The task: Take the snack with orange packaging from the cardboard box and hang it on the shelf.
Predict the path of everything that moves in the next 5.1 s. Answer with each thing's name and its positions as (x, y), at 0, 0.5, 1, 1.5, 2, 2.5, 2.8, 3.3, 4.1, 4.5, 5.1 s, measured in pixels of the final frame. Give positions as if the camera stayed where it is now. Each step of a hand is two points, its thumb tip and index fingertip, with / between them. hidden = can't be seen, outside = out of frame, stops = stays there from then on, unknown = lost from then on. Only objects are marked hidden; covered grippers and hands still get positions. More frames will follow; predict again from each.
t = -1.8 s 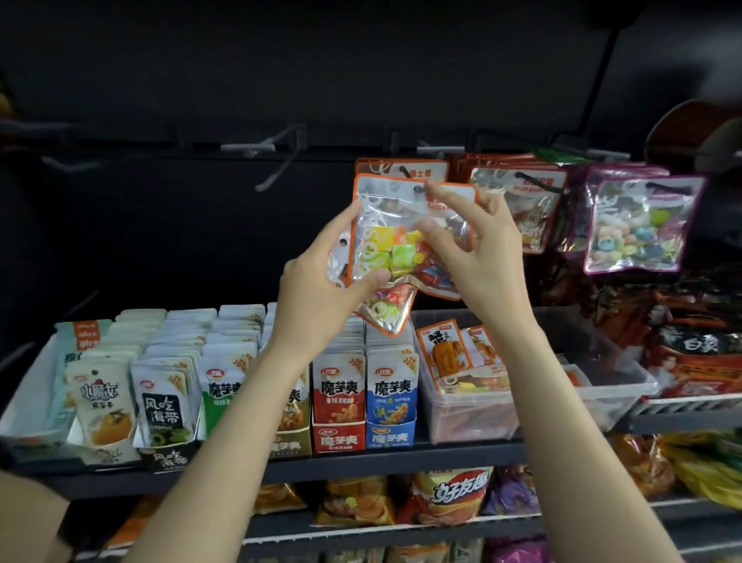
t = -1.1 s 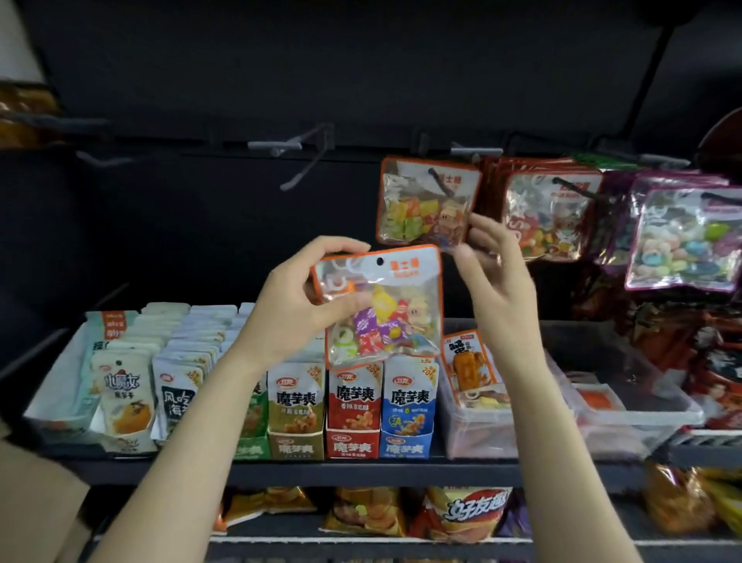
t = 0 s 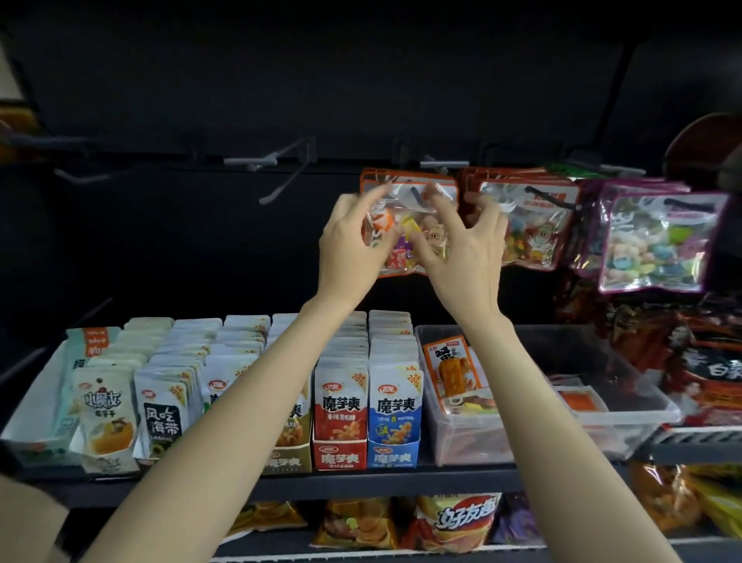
orange-edged stone candy pouch: hidden hidden hidden hidden outside outside outside outside outside (225, 399) (261, 257)
orange-edged stone candy pouch: hidden hidden hidden hidden hidden hidden hidden outside outside (36, 484) (147, 301)
left hand: (400, 225)/(387, 181) (394, 232)/(372, 180) (143, 381)/(175, 365) outside outside outside outside outside outside (95, 459)/(10, 365) (208, 313)/(174, 243)
right hand: (415, 230)/(432, 195) (420, 237)/(432, 212) (287, 356)/(285, 343) outside outside outside outside outside outside (233, 391)/(287, 305) (264, 252)/(301, 197)

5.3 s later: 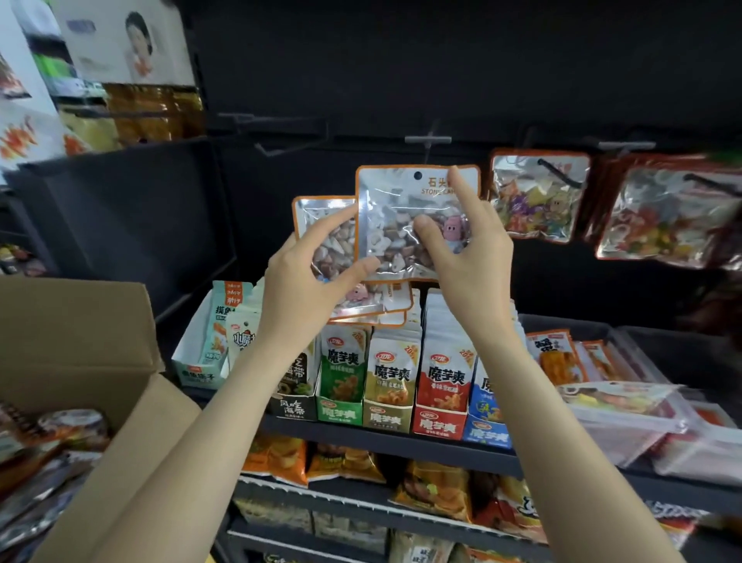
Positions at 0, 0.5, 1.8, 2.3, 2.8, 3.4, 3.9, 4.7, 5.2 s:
orange-edged stone candy pouch: (416, 223) (426, 196) (414, 160) (414, 160) hidden hidden hidden hidden hidden
orange-edged stone candy pouch: (339, 250) (310, 253) (424, 231) (428, 215) (418, 193) (417, 170) (417, 170) hidden hidden
orange-edged stone candy pouch: (373, 318) hidden (305, 264) (364, 260) (355, 229) (392, 247) (408, 230) (423, 188) (419, 183)
left hand: (378, 261)/(356, 205) (328, 263)/(288, 195) (319, 270)/(262, 170) (373, 262)/(341, 176) (370, 228)/(327, 167) (381, 246)/(349, 211) (387, 251)/(361, 189) (421, 216)/(396, 164) (399, 222)/(374, 193)
right hand: (421, 213)/(454, 168) (431, 200)/(449, 189) (489, 173)/(481, 191) (473, 176)/(466, 183) (431, 190)/(448, 171) (433, 262)/(450, 248) (466, 211)/(462, 185) (429, 207)/(454, 173) (447, 224)/(449, 207)

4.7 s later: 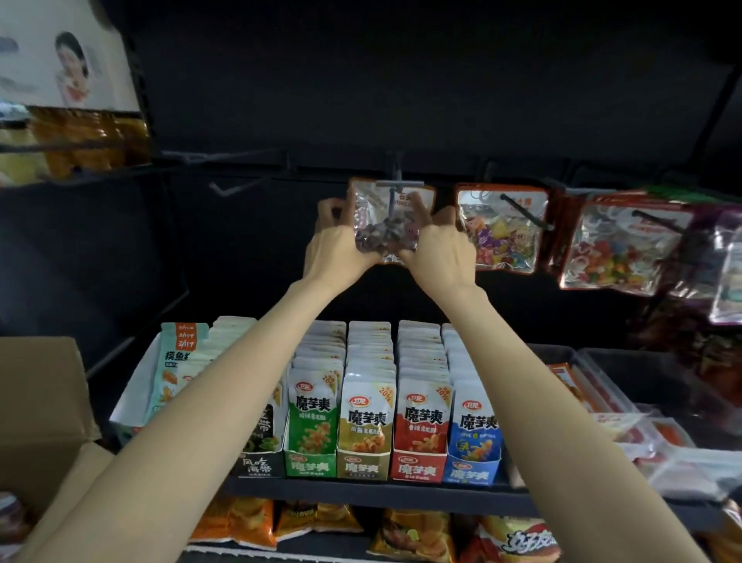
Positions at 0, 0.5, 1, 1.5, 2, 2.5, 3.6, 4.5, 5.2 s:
orange-edged stone candy pouch: hidden hidden hidden hidden hidden hidden outside outside (480, 494)
left hand: (390, 249)/(363, 197) (369, 259)/(342, 229) outside outside outside outside outside (244, 528)/(213, 472) (382, 501)/(327, 454)
right hand: (398, 240)/(421, 205) (420, 263)/(421, 245) (263, 504)/(247, 489) outside outside outside outside (310, 476)/(310, 491) (472, 466)/(479, 441)

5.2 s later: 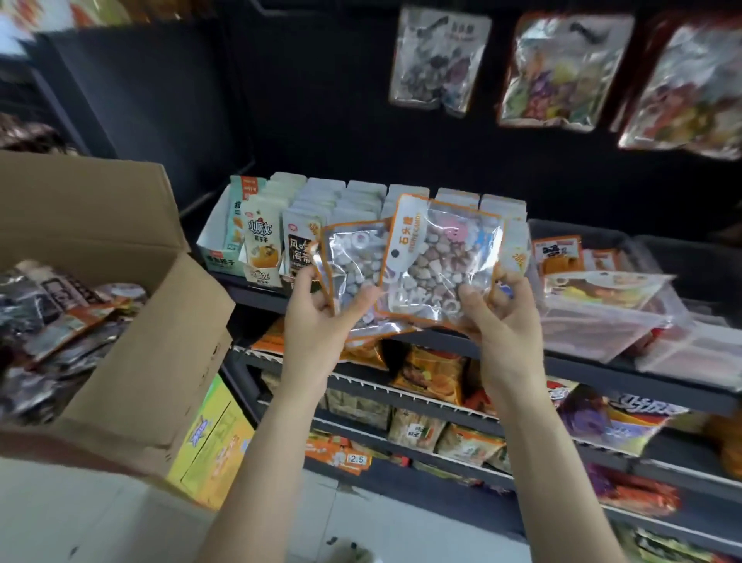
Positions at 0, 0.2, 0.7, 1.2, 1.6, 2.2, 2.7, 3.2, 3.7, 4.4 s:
orange-edged stone candy pouch: (443, 262) (414, 254) (434, 113) (411, 80) (432, 60) (432, 8) (432, 8) (432, 8) hidden hidden
orange-edged stone candy pouch: (359, 273) (344, 256) (363, 154) (348, 114) (347, 134) (357, 153) (399, 98) (410, 96) (436, 66) (416, 27)
orange-edged stone candy pouch: (321, 273) (304, 251) (328, 129) (315, 95) (296, 105) (313, 102) (327, 145) (347, 148) (324, 126) (385, 115)
left hand: (378, 291)/(343, 262) (362, 278)/(331, 248) (383, 168)/(345, 141) (370, 123)/(336, 107) (344, 130)/(312, 121) (339, 159)/(308, 139) (347, 153)/(292, 78) (360, 144)/(348, 98) (328, 126)/(320, 92) (373, 144)/(346, 85)
right hand: (462, 283)/(476, 270) (434, 282)/(462, 261) (437, 124)/(478, 78) (416, 82)/(455, 42) (440, 62)/(470, 58) (378, 186)/(378, 189) (435, 68)/(453, 33) (448, 48)/(431, 20) (443, 85)/(460, 70) (421, 118)/(452, 66)

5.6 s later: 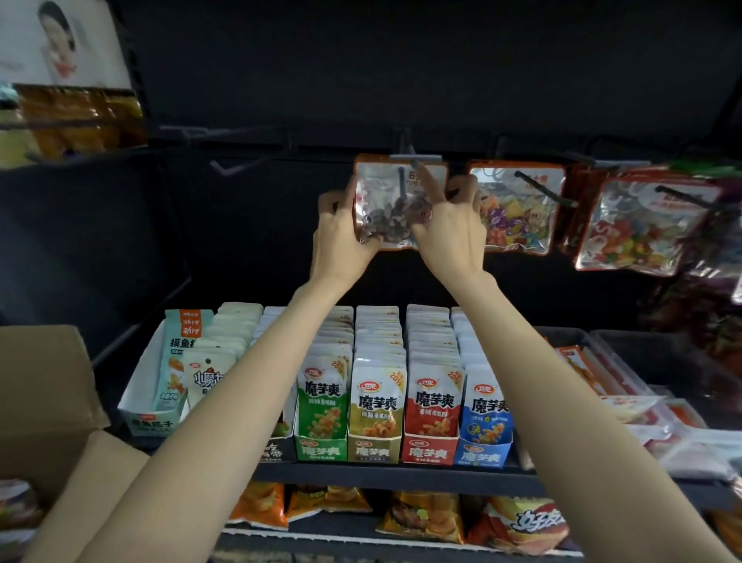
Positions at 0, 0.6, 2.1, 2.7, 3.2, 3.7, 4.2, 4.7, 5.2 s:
orange-edged stone candy pouch: hidden hidden hidden outside outside outside outside (490, 501) (461, 391)
orange-edged stone candy pouch: hidden hidden hidden hidden outside hidden hidden hidden (371, 356)
orange-edged stone candy pouches: hidden hidden hidden outside outside outside (264, 454) (372, 400) (348, 320)
left hand: (384, 233)/(359, 171) (282, 321)/(291, 301) outside outside outside outside (282, 478)/(281, 427) (390, 455)/(382, 397) (340, 345)/(335, 308)
right hand: (418, 217)/(423, 161) (401, 313)/(403, 294) outside outside outside outside (338, 507)/(320, 477) (445, 435)/(506, 361) (442, 378)/(503, 314)

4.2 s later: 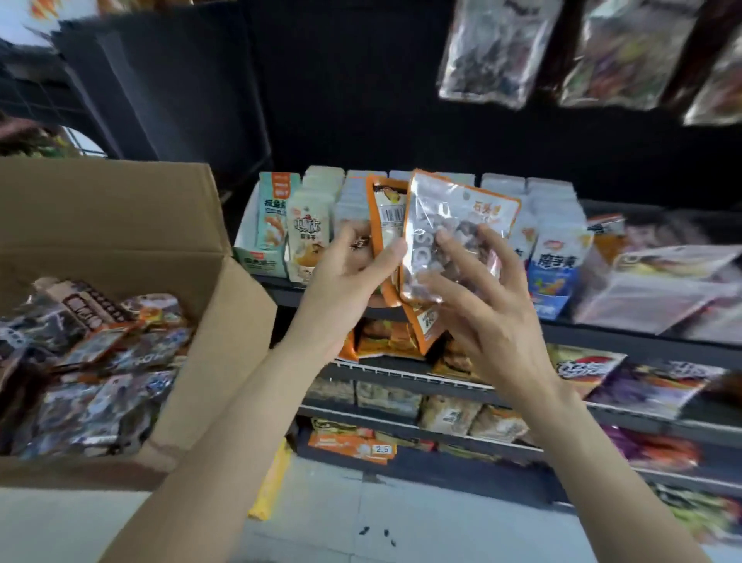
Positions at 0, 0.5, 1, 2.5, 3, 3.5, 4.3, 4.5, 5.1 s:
orange-edged stone candy pouch: (458, 241) (618, 193) (590, 148) (515, 36) outside outside outside hidden hidden
orange-edged stone candy pouch: hidden hidden (485, 167) (426, 169) (452, 160) (521, 91) (502, 56) (499, 53) (507, 37)
orange-edged stone candy pouches: (392, 238) (485, 196) (464, 134) (420, 107) (435, 94) (458, 182) (451, 148) (433, 154) (449, 180)
left hand: (411, 247)/(400, 226) (498, 236)/(491, 198) (451, 162)/(457, 118) (389, 116)/(404, 84) (400, 112)/(411, 94) (440, 109)/(470, 62) (441, 83)/(462, 55) (428, 93)/(442, 75) (447, 126)/(438, 115)
right hand: (438, 294)/(428, 266) (545, 228)/(606, 180) (541, 194)/(609, 142) (501, 69)/(540, 22) (469, 167)/(493, 158) (537, 65)/outside (529, 27)/outside (523, 34)/(532, 16) (470, 165)/(492, 147)

